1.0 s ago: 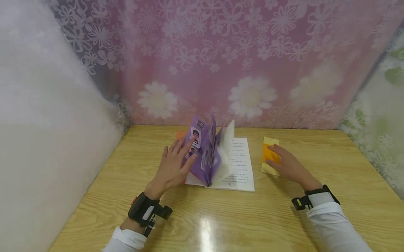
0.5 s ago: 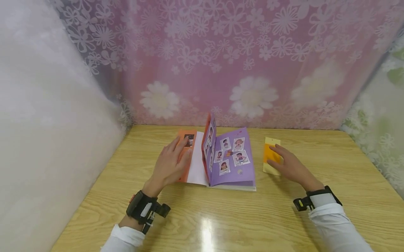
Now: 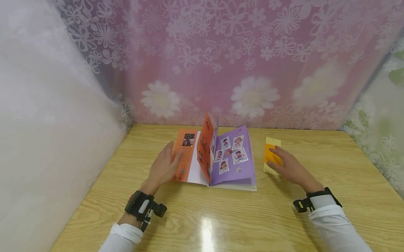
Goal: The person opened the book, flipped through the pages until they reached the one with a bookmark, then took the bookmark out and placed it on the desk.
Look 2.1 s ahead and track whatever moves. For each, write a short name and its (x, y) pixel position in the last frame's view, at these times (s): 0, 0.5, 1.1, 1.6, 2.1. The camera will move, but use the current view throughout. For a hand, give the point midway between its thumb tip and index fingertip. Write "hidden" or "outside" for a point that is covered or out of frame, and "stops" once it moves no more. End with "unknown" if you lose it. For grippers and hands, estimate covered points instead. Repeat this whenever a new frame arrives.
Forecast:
orange paperback book: (217, 158) (214, 158) (221, 155) (232, 157) (234, 161)
left hand: (181, 147) (174, 152) (190, 139) (222, 142) (244, 171)

